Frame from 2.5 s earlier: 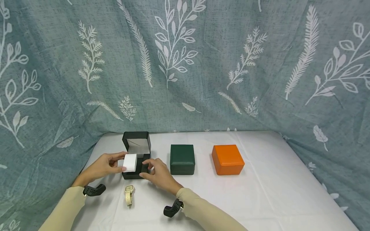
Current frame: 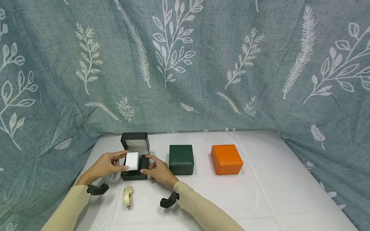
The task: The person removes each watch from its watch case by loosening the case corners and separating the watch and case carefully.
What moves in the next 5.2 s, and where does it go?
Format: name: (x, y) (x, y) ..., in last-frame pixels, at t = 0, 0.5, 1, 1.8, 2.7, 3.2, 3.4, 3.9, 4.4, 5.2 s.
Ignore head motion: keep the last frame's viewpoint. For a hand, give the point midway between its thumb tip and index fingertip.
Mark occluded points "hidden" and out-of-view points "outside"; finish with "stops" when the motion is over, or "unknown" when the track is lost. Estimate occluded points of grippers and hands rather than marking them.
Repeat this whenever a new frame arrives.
left hand: (135, 157) (137, 158) (139, 158) (139, 159) (140, 161) (139, 161) (137, 159) (143, 158) (151, 158) (169, 163)
right hand: (149, 161) (149, 161) (149, 161) (149, 161) (149, 161) (149, 162) (148, 162) (148, 161) (156, 158) (176, 155)

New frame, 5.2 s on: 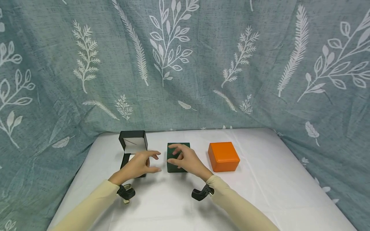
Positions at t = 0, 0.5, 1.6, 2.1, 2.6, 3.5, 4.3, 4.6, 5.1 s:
left hand: (166, 160) (170, 158) (174, 156) stops
right hand: (173, 152) (183, 151) (192, 154) (192, 154) (192, 154) (191, 154) (191, 150) (191, 149) (192, 145)

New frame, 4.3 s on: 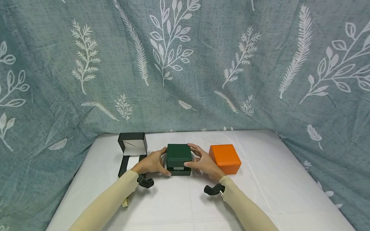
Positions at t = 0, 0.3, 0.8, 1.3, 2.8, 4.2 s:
right hand: (191, 151) (191, 150) (192, 147) (191, 144) (194, 144) (189, 157)

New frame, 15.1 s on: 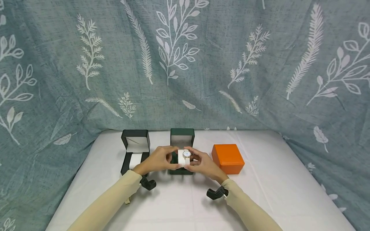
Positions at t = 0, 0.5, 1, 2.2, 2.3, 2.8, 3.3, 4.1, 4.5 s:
round watch with white strap: (186, 154) (185, 152) (187, 154) (191, 156) (191, 156) (191, 157) (189, 163) (186, 173) (184, 178)
right hand: (189, 155) (188, 153) (188, 155) (195, 158) (196, 157) (194, 161) (192, 166) (190, 177) (189, 181)

